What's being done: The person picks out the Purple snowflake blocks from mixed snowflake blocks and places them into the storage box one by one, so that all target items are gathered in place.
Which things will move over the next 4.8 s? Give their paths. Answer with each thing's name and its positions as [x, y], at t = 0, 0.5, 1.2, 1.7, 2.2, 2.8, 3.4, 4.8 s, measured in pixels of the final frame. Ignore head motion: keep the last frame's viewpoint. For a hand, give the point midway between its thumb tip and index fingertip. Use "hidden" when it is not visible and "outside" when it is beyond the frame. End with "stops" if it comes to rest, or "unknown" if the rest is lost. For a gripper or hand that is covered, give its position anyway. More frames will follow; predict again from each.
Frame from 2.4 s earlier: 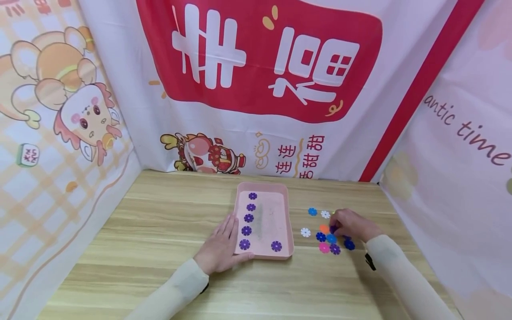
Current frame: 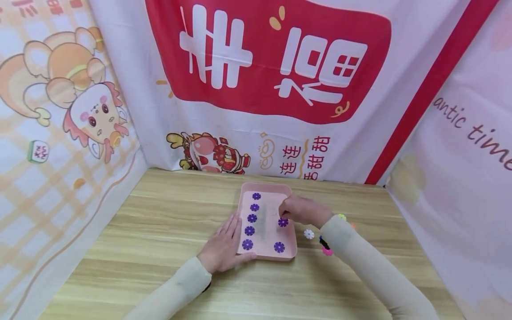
purple snowflake block: [282, 222] [279, 230] [279, 234] stops
purple snowflake block: [351, 238] [351, 238] [351, 238] [351, 238] [351, 238] [351, 238] [350, 237] [314, 214]
right hand: [277, 219] [273, 227] [271, 229] [279, 221] [320, 223] [345, 235] [344, 237] [309, 212]

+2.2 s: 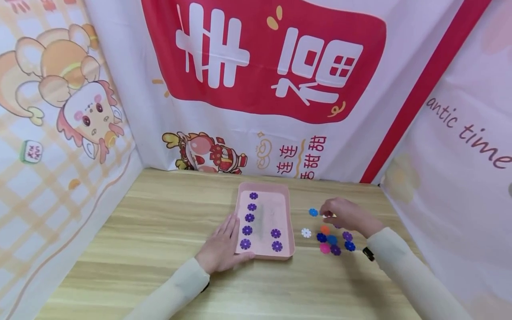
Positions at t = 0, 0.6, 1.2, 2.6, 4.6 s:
purple snowflake block: [347, 236] [347, 236] [347, 235] [312, 213] [275, 221]
right hand: [317, 222] [342, 233] [340, 236] [306, 211] [270, 212]

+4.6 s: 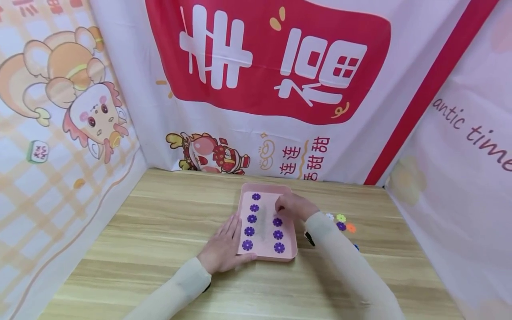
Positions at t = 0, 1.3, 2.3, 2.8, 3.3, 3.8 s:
purple snowflake block: [338, 253] [338, 253] [336, 250] [337, 252] [326, 230] [302, 214]
right hand: [272, 213] [334, 250] [332, 250] [334, 250] [322, 229] [300, 212]

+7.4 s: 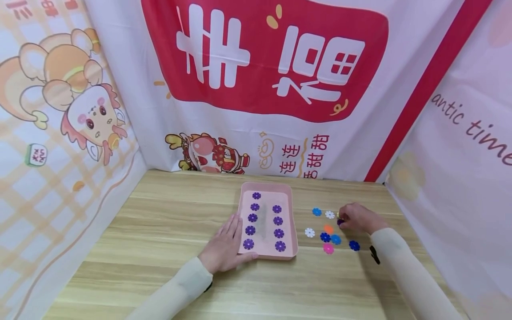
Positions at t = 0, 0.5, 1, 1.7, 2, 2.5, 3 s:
purple snowflake block: [341, 222] [342, 222] [341, 221] [326, 206] [308, 197] [281, 192] hidden
right hand: [335, 225] [337, 225] [336, 223] [321, 203] [303, 195] [278, 189] unknown

